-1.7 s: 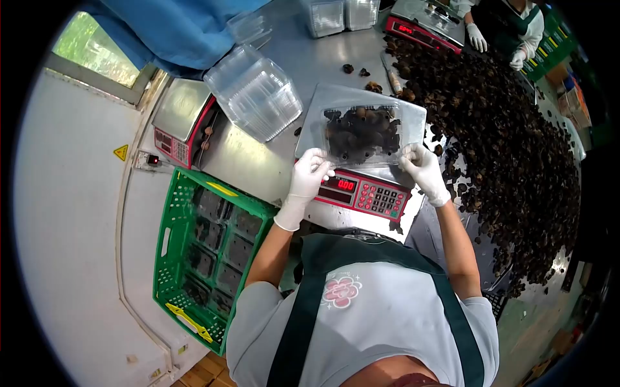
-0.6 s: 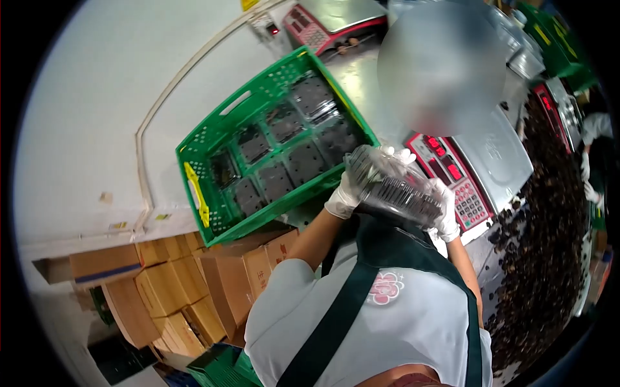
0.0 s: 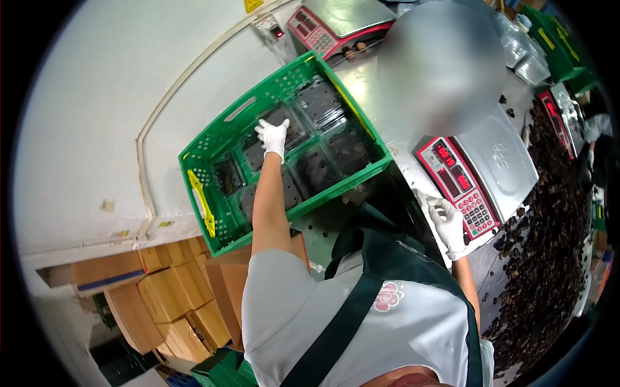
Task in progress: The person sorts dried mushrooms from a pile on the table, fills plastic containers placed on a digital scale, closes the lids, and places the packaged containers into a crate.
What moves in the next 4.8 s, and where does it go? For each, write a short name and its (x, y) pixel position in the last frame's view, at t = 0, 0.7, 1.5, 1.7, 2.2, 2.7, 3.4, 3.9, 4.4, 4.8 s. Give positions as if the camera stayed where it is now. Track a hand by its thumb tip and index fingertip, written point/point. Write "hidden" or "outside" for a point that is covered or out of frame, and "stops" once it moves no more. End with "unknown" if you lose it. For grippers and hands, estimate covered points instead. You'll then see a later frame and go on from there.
clear plastic clamshell container: (282, 128) (393, 184) stops
clear plastic clamshell container: hidden (446, 62) (501, 146) (514, 163) stops
left hand: (288, 119)/(258, 116) (446, 68)/(445, 63) (490, 165)/(492, 154) (500, 196)/(508, 180) (498, 272)/(516, 251) (502, 269)/(514, 262) (531, 250)/(537, 247) (528, 257)/(543, 242) (510, 257)/(528, 251) (507, 274)/(518, 266)
right hand: (431, 208)/(430, 203) (467, 252)/(465, 250) (479, 286)/(476, 282) (481, 297)/(480, 293) (517, 313)/(523, 320) (511, 274)/(516, 270) (533, 262)/(534, 261) (547, 265)/(556, 265) (530, 269)/(536, 260) (531, 285)/(532, 284)

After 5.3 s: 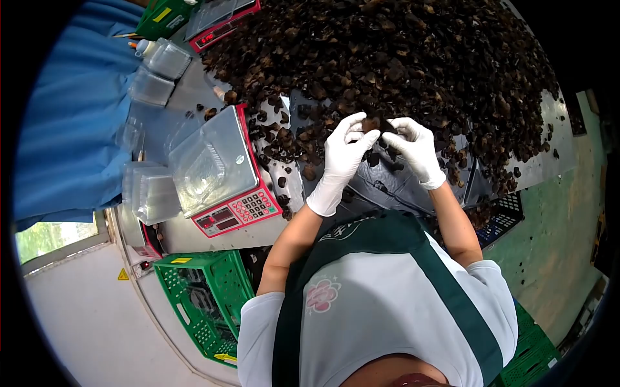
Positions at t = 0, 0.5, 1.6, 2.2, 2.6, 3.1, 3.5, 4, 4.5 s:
large dark dried mushroom: (376, 127) (387, 131) (391, 142) hidden hidden hidden hidden hidden hidden
left hand: (372, 135)/(362, 116) (359, 136)/(362, 125) (371, 156)/(384, 140) (403, 209)/(416, 202) (339, 131)/(323, 117) (341, 195)/(331, 174) (351, 199)/(324, 156) (370, 166)/(365, 142) (313, 155)/(311, 154)
right hand: (385, 136)/(386, 125) (391, 128)/(389, 129) (398, 133)/(392, 138) (475, 192)/(477, 187) (439, 149)/(443, 136) (352, 186)/(347, 166) (377, 177)/(377, 156) (387, 171)/(387, 152) (369, 202)/(361, 178)

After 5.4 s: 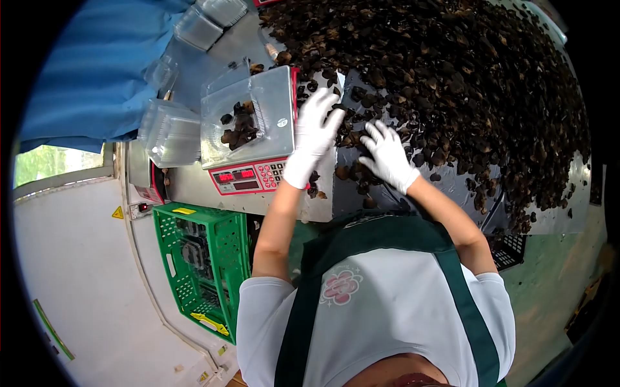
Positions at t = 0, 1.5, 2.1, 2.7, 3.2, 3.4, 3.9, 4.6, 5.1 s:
handful of dried mushrooms: hidden (384, 145) (244, 107) (237, 113) hidden hidden hidden hidden hidden
handful of dried mushrooms: hidden hidden hidden (385, 173) (385, 174) (387, 170) (359, 172) (195, 141) hidden
left hand: (337, 113)/(329, 97) (378, 155)/(375, 151) (247, 109)/(237, 102) (342, 140)/(341, 125) (358, 183)/(356, 175) (360, 180)/(362, 172) (350, 152)/(363, 148) (194, 135)/(191, 129) (191, 122)/(190, 116)
right hand: (363, 159)/(366, 137) (402, 187)/(409, 159) (397, 163)/(402, 139) (383, 178)/(379, 164) (386, 179)/(381, 166) (385, 172)/(383, 160) (362, 178)/(352, 158) (269, 143)/(268, 125) (269, 133)/(269, 125)

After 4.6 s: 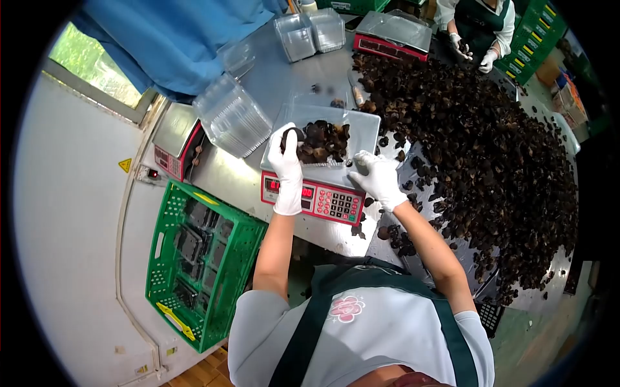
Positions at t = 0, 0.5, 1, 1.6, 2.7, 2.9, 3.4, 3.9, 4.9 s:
left hand: (295, 133)/(295, 126) (285, 119)/(284, 113) (288, 132)/(287, 123) (292, 131)/(299, 127) (273, 141)/(274, 135) (267, 139)/(267, 132) (270, 143)/(271, 137) (273, 147)/(273, 142) (268, 143)/(269, 138)
right hand: (354, 173)/(358, 158) (351, 165)/(353, 158) (354, 180)/(358, 178) (476, 283)/(485, 287) (469, 269)/(473, 271) (443, 261)/(459, 258) (409, 243)/(416, 242) (375, 237)/(377, 232) (382, 166)/(389, 157)

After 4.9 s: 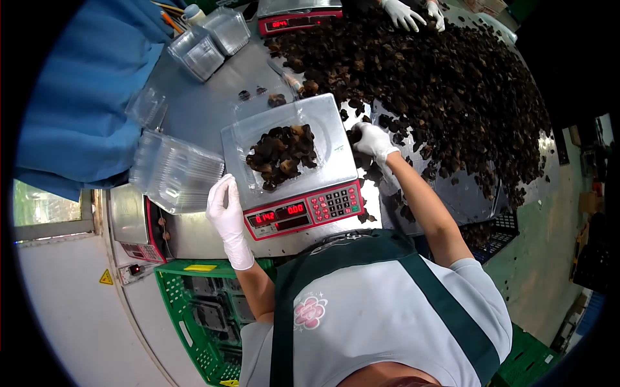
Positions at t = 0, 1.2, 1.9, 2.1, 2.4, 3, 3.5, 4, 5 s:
clear plastic clamshell container: (282, 154) (282, 154) (282, 154) (282, 154) (282, 154) (282, 154) (282, 154) (282, 160) (298, 168)
small dried mushroom piece: hidden hidden hidden hidden (398, 97) (291, 131) (301, 138) stops
left hand: (232, 185)/(230, 179) (281, 165)/(256, 140) (242, 159)/(235, 150) (240, 162)/(233, 153) (235, 166)/(229, 160) (229, 179)/(222, 171) (260, 194)/(229, 150) (283, 176)/(263, 144) (247, 170)/(238, 158)
right hand: (355, 142)/(356, 129) (337, 97)/(333, 89) (416, 108)/(420, 96) (404, 110)/(398, 98) (392, 99)/(393, 95) (296, 138)/(291, 126) (328, 130)/(329, 118) (293, 192)/(283, 162) (382, 114)/(387, 111)

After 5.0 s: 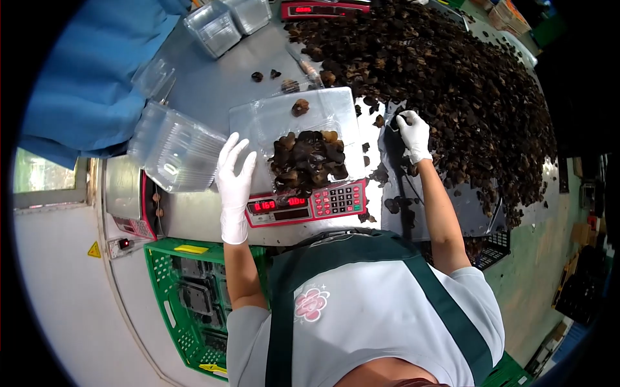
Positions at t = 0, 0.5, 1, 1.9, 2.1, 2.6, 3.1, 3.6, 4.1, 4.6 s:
clear plastic clamshell container: (307, 160) (306, 157) (304, 166) (305, 153) (301, 152) (301, 153) (312, 228) (298, 255) (274, 254) (195, 324)
left hand: (253, 155)/(245, 141) (250, 121)/(247, 114) (248, 163)/(253, 138) (288, 188)/(277, 168) (271, 184)/(257, 165) (269, 186)/(268, 181) (264, 219)/(254, 214) (250, 251)/(240, 254) (249, 286)/(240, 260) (185, 333)/(187, 336)
right hand: (397, 116)/(402, 114) (333, 127)/(329, 113) (376, 129)/(368, 128) (345, 170)/(348, 152) (343, 169)/(346, 167) (346, 170)/(348, 169) (356, 186)/(354, 193) (334, 213)/(333, 219) (308, 261)/(300, 250) (300, 268)/(298, 264)

